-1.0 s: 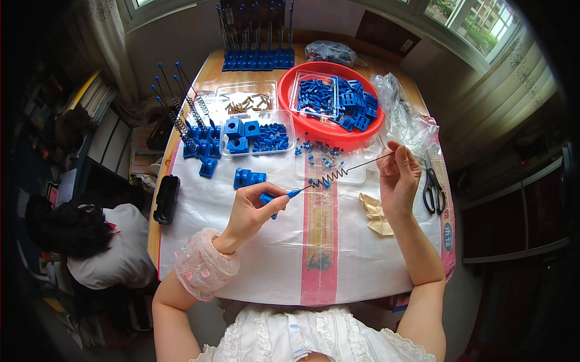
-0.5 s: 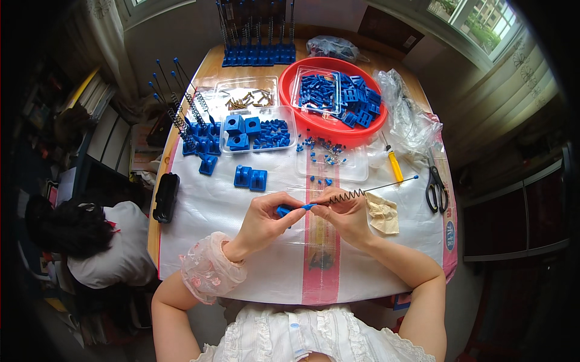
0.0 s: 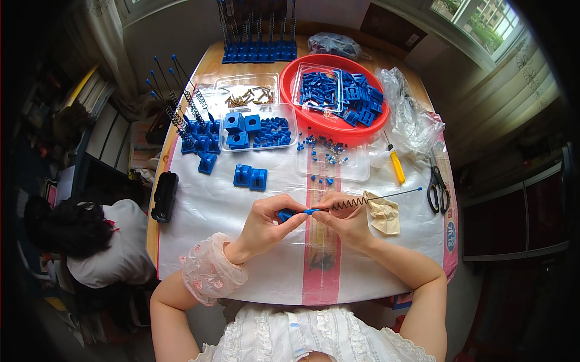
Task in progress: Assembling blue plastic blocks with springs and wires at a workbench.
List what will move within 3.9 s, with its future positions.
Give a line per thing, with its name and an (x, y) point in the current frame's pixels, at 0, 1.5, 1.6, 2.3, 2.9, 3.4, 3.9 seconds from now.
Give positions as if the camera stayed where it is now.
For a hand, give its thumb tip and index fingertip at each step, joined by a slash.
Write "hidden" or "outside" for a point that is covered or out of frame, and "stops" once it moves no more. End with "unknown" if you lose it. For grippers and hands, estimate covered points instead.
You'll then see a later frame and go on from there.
blue block with spring and wire: (314, 211) (285, 204) (278, 202) (161, 150) (181, 146) (183, 148) (191, 146)
blue block with spring and wire: (206, 160) (206, 160) (206, 160) (206, 160) (206, 160) (207, 156) (210, 149)
left hand: (304, 216)/(307, 211) (289, 220)/(290, 199) (283, 217)/(283, 196) (173, 155)/(170, 149) (186, 152)/(182, 147) (190, 155)/(186, 147) (197, 156)/(194, 148)
right hand: (315, 216)/(314, 209) (291, 216)/(286, 210) (285, 214)/(278, 208) (272, 193)/(256, 177) (228, 178)/(233, 175) (209, 173)/(209, 170) (213, 173)/(214, 170)

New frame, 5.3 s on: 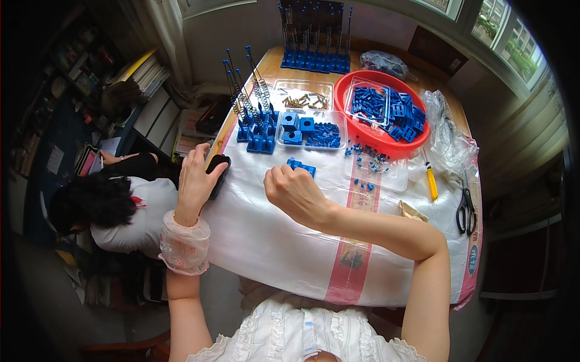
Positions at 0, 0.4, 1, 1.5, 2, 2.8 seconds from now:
black plastic case: (217, 172) (215, 179) (211, 203) stops
crumpled beige tissue: (412, 212) (412, 212) (406, 220) (411, 211) (416, 215) (428, 224)
left hand: (224, 163)/(208, 142) (220, 191)/(205, 159) (379, 241)/(393, 221) (415, 231)/(417, 222) (418, 232)/(413, 229) (393, 208)/(409, 191)
right hand: (284, 185)/(282, 184) (322, 231)/(319, 224) (413, 233)/(416, 221) (427, 232)/(428, 230) (427, 235)/(429, 234) (463, 217)/(466, 211)

